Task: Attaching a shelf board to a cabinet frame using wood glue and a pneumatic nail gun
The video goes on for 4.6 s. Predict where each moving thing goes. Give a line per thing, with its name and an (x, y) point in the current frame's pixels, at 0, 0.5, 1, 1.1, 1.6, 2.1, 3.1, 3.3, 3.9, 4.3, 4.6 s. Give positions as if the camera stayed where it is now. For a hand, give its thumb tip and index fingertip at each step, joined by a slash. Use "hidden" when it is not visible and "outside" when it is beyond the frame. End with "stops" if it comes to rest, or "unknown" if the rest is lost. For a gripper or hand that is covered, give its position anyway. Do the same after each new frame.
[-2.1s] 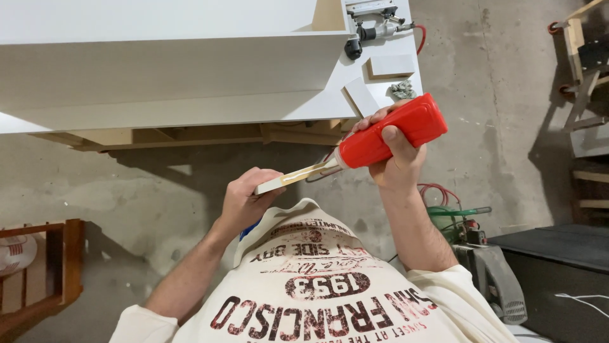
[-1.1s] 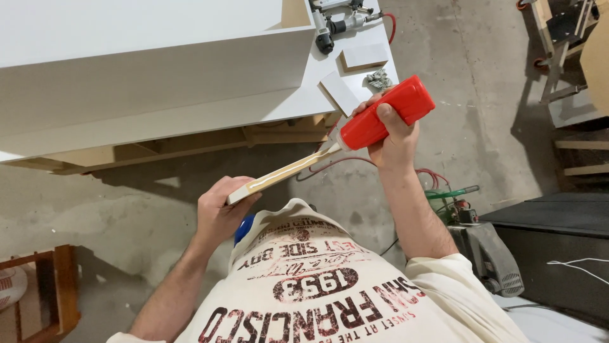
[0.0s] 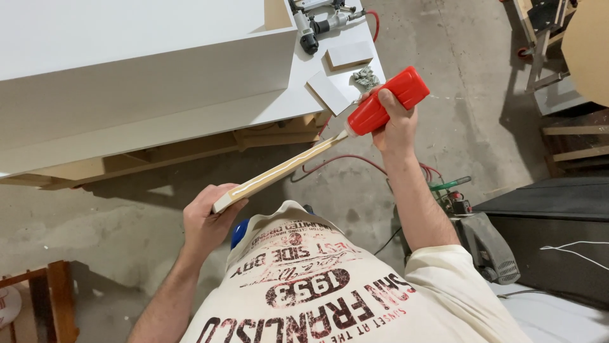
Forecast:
red glue bottle: (386, 103) (389, 97) (404, 89) (379, 97) (310, 57) (294, 38) (294, 29) (294, 29) hidden hidden hidden
small shelf board: (274, 174) (275, 172) (262, 171) (259, 169) (267, 136) (275, 129) (246, 155) (229, 165) (78, 257) outside outside
pneumatic nail gun with red hose: (319, 21) (319, 21) (319, 21) (319, 21) (319, 21) (319, 21) (339, 6) outside (262, 177) (27, 218) outside
left hand: (246, 199)/(239, 194) (244, 197)/(237, 193) (232, 194)/(222, 189) (228, 192)/(218, 188) (243, 169)/(236, 156) (261, 160)/(252, 156) (233, 186)/(225, 188) (213, 199)/(207, 202) (68, 302)/(56, 319) outside outside
right hand: (378, 95)/(393, 83) (379, 90)/(396, 80) (422, 80)/(408, 82) (396, 86)/(375, 91) (308, 50)/(297, 60) (294, 36)/(282, 53) (358, 21)/(355, 20) (396, 24)/(403, 16) (283, 198)/(284, 190) (68, 220)/(65, 210) outside

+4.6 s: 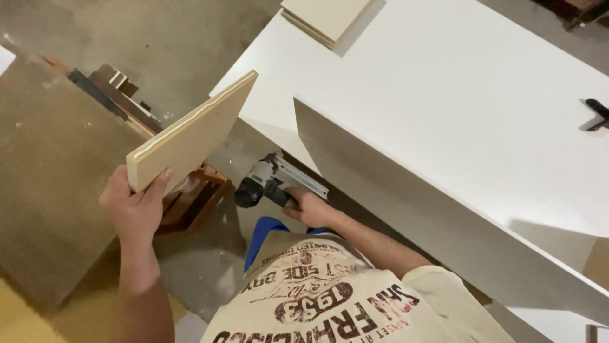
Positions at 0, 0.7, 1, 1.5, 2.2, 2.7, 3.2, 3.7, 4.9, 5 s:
small shelf board: (193, 136) outside (271, 4) outside (311, 17) (322, 32) (322, 42) (325, 50) (318, 49) (318, 49)
pneumatic nail gun with red hose: (276, 183) (232, 86) (248, 86) (261, 84) (258, 72) (252, 60) (245, 53) stops
left hand: (166, 168)/(143, 174) outside outside outside (307, 20)/(313, 23) (315, 42)/(319, 47) (316, 51)/(322, 60) (315, 64)/(323, 69) (297, 86)/(306, 80) (296, 86)/(306, 79)
right hand: (283, 208)/(282, 190) (227, 123)/(236, 107) (238, 118)/(247, 108) (241, 112)/(256, 103) (243, 94)/(250, 92) (235, 82)/(241, 80) (258, 102)/(262, 104) (290, 122)/(297, 135) stops

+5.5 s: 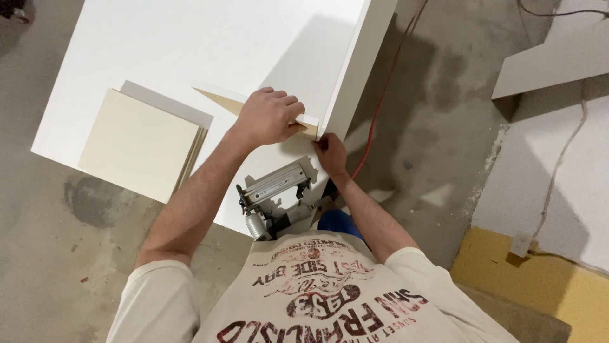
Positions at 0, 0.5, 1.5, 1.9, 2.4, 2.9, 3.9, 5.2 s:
left hand: (301, 127)/(296, 115) (303, 127)/(296, 117) (305, 128)/(297, 117) (303, 129)/(297, 118) (308, 129)/(301, 115) (321, 129)/(321, 124) (321, 128)/(318, 128) (318, 128)/(315, 127)

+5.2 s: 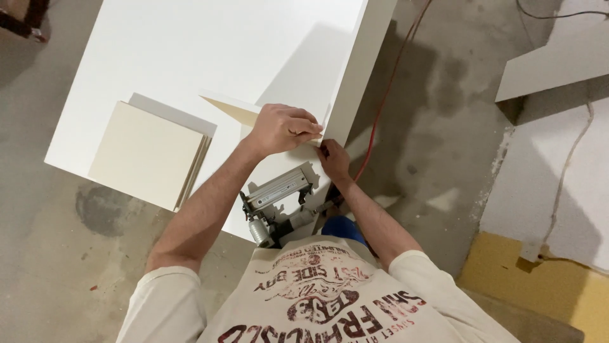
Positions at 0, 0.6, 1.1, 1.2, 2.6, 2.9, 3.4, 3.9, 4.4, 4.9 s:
pneumatic nail gun with red hose: (274, 207) (274, 207) (275, 207) (277, 204) (382, 166) (380, 166) (385, 161) (387, 158) (383, 160) (377, 162)
right hand: (315, 148)/(322, 144) (294, 213)/(298, 207) (294, 229)/(289, 224) (297, 229)/(290, 220) (379, 173)/(378, 198) (381, 172)/(376, 197) (384, 164)/(378, 196) (384, 163)/(382, 193) (384, 165)/(380, 198) (386, 168)/(381, 200)

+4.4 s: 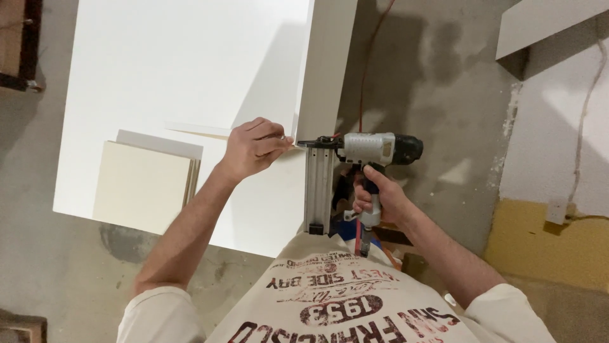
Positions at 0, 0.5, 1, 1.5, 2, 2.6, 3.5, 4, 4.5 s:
pneumatic nail gun with red hose: (353, 166) (353, 167) (351, 167) (351, 166) (364, 172) (317, 216) (368, 189) (374, 186) (366, 172)
left hand: (290, 142)/(284, 148) (291, 141)/(285, 148) (290, 141)/(286, 147) (291, 142)/(287, 146) (290, 145)/(284, 147) (283, 177)/(280, 168) (315, 197)/(287, 147) (299, 187)/(297, 184) (243, 164)/(245, 164)
right hand: (366, 163)/(368, 198) (369, 166)/(370, 200) (367, 161)/(370, 196) (366, 160)/(370, 196) (377, 173)/(379, 201) (335, 227)/(328, 209) (366, 199)/(370, 214) (369, 191)/(374, 215) (380, 171)/(374, 198)

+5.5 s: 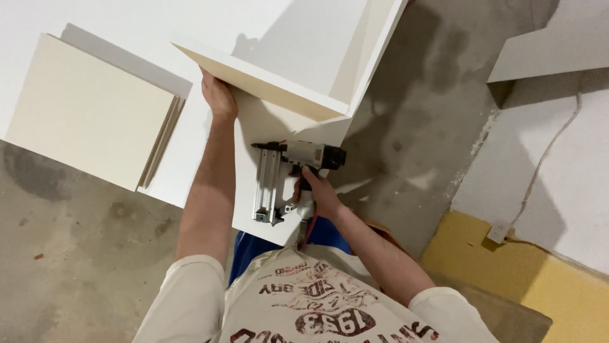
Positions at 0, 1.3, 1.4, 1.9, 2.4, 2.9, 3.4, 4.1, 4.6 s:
small shelf board: (259, 84) (254, 86) (254, 86) (255, 87) (252, 88) (250, 87) (248, 85) (246, 84) (243, 84)
pneumatic nail gun with red hose: (290, 170) (276, 174) (276, 174) (276, 174) (276, 174) (276, 174) (277, 173) (374, 174) (378, 163)
left hand: (195, 59)/(213, 58) (199, 64)/(206, 55) (200, 65)/(207, 54) (188, 65)/(212, 65) (190, 66)/(210, 65) (187, 63)/(199, 67) (195, 63)/(205, 63) (200, 68)/(223, 64) (198, 68)/(222, 66)
right hand: (300, 164)/(294, 191) (315, 126)/(328, 127) (315, 126)/(327, 128) (313, 126)/(326, 126) (311, 126)/(324, 125) (334, 147)/(337, 144) (287, 197)/(301, 189) (370, 189)/(362, 208) (389, 164)/(371, 189)

